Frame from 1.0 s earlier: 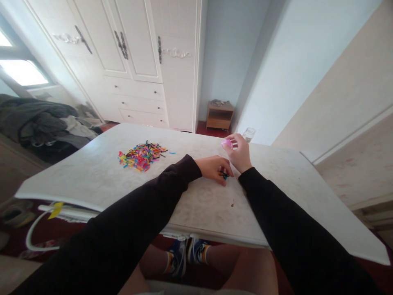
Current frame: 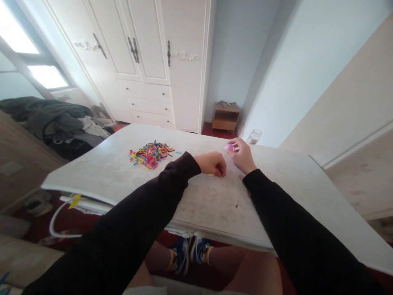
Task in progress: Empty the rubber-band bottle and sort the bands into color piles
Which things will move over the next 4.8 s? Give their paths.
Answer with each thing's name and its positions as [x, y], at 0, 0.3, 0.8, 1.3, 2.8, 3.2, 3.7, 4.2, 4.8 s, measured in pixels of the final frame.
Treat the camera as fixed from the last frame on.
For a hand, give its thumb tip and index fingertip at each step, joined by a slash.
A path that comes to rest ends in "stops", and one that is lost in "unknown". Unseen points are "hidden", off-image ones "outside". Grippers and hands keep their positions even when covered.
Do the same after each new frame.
pink bottle cap: [230, 148] [229, 148] [228, 152] [227, 152] [236, 156] [257, 166] [258, 163] [256, 162] [255, 161]
pile of multicolored rubber bands: [150, 155] [150, 155] [150, 155] [150, 155] [150, 155] [150, 155] [123, 157] [147, 162] [144, 159]
small bunch of mixed rubber bands: [220, 171] [188, 147] hidden hidden hidden hidden hidden hidden hidden
yellow rubber band: [211, 175] [211, 175] [211, 175] [211, 175] [191, 153] hidden hidden hidden hidden
left hand: [218, 173]/[222, 176] [193, 152]/[195, 153] [177, 152]/[179, 151] [171, 149]/[175, 146] [191, 154]/[192, 154] [172, 150]/[175, 148] [167, 150]/[166, 148] [156, 146]/[153, 141] [163, 161]/[161, 147]
right hand: [227, 148]/[228, 146] [227, 148]/[228, 147] [226, 153]/[225, 150] [225, 154]/[224, 152] [237, 158]/[233, 156] [259, 165]/[254, 160] [255, 163]/[255, 157] [254, 161]/[253, 156] [253, 162]/[251, 157]

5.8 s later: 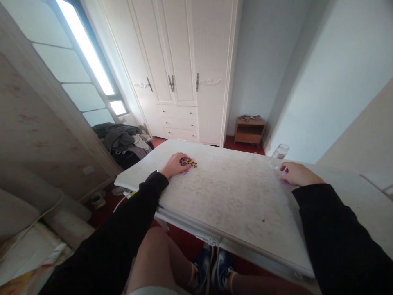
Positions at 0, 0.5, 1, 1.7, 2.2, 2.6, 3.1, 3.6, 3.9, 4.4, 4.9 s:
pile of multicolored rubber bands: [188, 163] [187, 163] [188, 166] [177, 163] [174, 162] [183, 162] [185, 163] [184, 167] stops
left hand: [192, 165]/[189, 162] [188, 166]/[192, 158] [189, 160]/[189, 160] [196, 175]/[203, 172] [196, 171]/[201, 170] [188, 165]/[192, 166] [190, 165]/[191, 161] [185, 158]/[187, 160] [187, 161]/[186, 159] [189, 163]/[187, 162] [185, 156]/[185, 161]

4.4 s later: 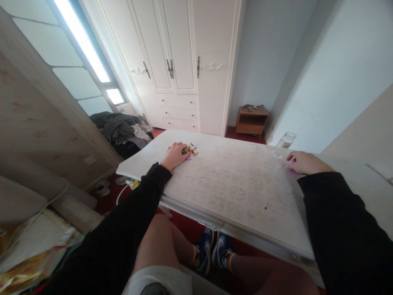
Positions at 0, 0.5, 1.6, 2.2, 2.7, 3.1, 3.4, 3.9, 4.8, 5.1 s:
pink bottle cap: [292, 166] [292, 166] [292, 166] [291, 165] [290, 163] [288, 162] [287, 162] [287, 163] [284, 163] [282, 163]
black rubber band: [193, 144] [193, 144] [193, 144] [193, 144] [203, 144] [213, 144] hidden hidden hidden [217, 149]
left hand: [190, 152]/[189, 152] [186, 145]/[186, 150] [190, 152]/[191, 152] [187, 143]/[191, 143] [192, 145]/[192, 145] [210, 145]/[212, 146] [215, 149]/[218, 150] [218, 150]/[221, 150] [237, 150]/[239, 153] [196, 135]/[192, 139]

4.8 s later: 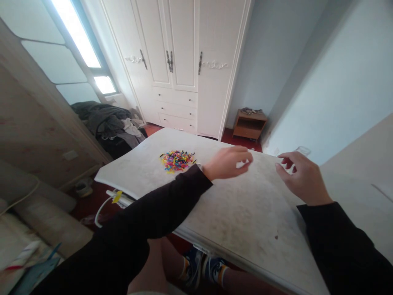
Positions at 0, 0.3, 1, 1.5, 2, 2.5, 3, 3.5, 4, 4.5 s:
left hand: [244, 164]/[246, 166] [196, 140]/[191, 145] [196, 143]/[192, 148] [196, 142]/[192, 148] [198, 138]/[193, 148] [200, 135]/[198, 149] [201, 148]/[202, 146] [199, 143]/[200, 144] stops
right hand: [279, 164]/[279, 159] [255, 171]/[253, 171] [186, 163]/[183, 160] [191, 159]/[185, 158] [190, 162]/[183, 155] [195, 159]/[190, 147] [202, 156]/[199, 144] [198, 171]/[195, 171] [197, 175]/[196, 177] [206, 168]/[208, 168]

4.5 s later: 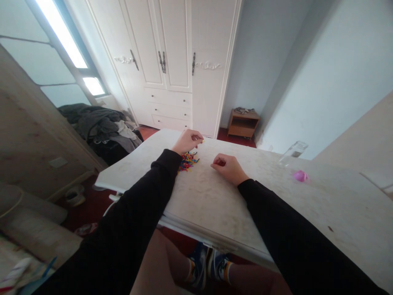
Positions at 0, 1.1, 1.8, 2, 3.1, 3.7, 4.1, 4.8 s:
red rubber band: hidden hidden hidden hidden hidden [212, 153] [208, 167] [205, 189]
left hand: [201, 141]/[203, 142] [216, 157]/[213, 150] [213, 147]/[210, 144] [214, 148]/[211, 144] [215, 152]/[212, 146] [216, 155]/[214, 150] [214, 142]/[210, 145] [210, 143]/[208, 146]
right hand: [210, 166]/[213, 166] [217, 151]/[215, 152] [208, 169]/[207, 172] [209, 163]/[208, 166] [210, 165]/[210, 168] [213, 154]/[212, 156] [211, 168]/[209, 171] [209, 180]/[207, 180]

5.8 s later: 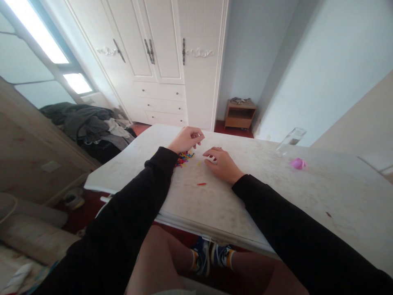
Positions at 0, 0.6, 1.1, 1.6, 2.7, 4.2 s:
black rubber band: hidden hidden hidden hidden [209, 149] [218, 148]
left hand: [205, 138]/[203, 141] [204, 138]/[202, 142] [192, 142]/[194, 143] [188, 148]/[193, 146] [210, 152]/[211, 139] [191, 156]/[191, 156]
right hand: [207, 160]/[202, 160] [207, 161]/[204, 165] [214, 152]/[211, 156] [225, 144]/[223, 147] [210, 150]/[208, 151] [225, 146]/[225, 148]

